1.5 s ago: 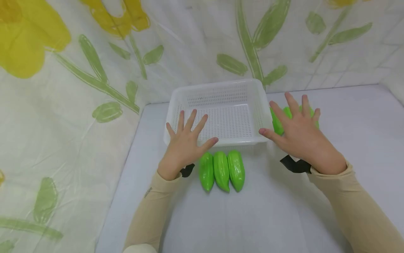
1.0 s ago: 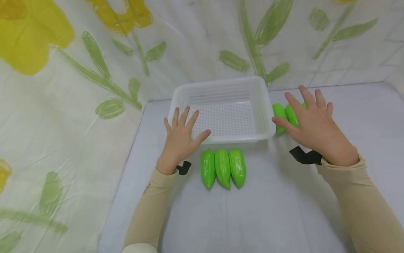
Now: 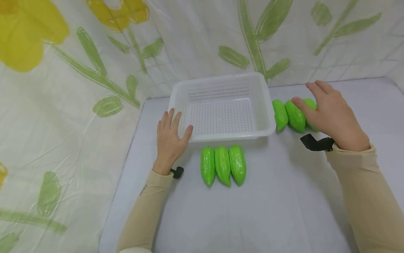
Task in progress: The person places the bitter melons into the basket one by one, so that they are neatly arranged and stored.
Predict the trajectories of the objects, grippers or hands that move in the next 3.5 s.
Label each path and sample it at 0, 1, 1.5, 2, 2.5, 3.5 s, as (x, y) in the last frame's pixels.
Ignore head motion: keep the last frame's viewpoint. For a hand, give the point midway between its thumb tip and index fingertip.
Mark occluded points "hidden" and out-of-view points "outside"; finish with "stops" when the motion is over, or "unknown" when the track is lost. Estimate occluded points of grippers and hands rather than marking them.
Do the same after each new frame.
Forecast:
green bitter melon: (311, 112) (311, 112) (311, 112) (307, 114) (307, 114) (283, 90)
right hand: (300, 91) (310, 98) (307, 100) (307, 103) (308, 102) (293, 77)

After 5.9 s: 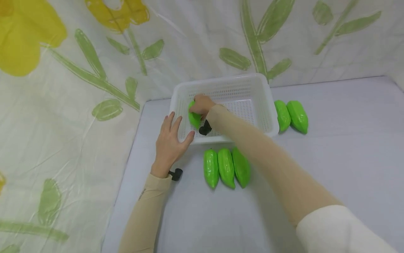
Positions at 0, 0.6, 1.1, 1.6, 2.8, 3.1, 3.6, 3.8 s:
right hand: (190, 106) (187, 110) (187, 109) (192, 99) (211, 94) (217, 96) (232, 90) (239, 89)

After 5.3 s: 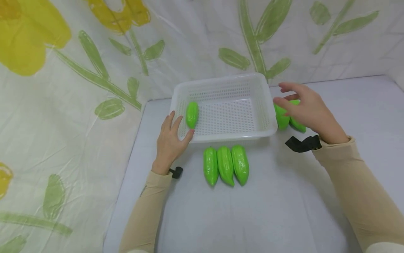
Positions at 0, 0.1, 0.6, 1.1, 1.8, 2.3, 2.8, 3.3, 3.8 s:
right hand: (274, 92) (278, 90) (297, 86) (303, 86) (301, 91) (298, 95) (294, 98) (291, 101) (291, 101)

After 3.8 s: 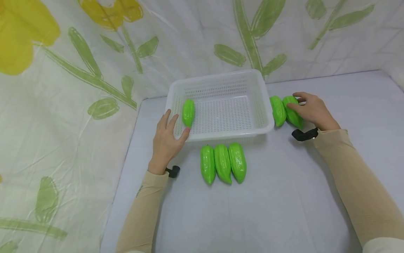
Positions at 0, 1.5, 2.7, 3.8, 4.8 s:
green bitter melon: (293, 112) (296, 107) (295, 100) (291, 99) (270, 88)
right hand: (288, 98) (293, 92) (294, 85) (290, 82) (268, 73)

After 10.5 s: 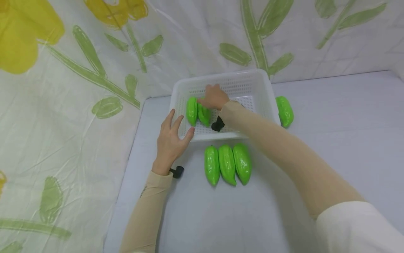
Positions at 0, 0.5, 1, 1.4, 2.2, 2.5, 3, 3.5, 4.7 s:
right hand: (200, 96) (199, 89) (205, 87) (213, 87) (237, 83) (251, 78) (272, 78) (279, 85) (272, 100)

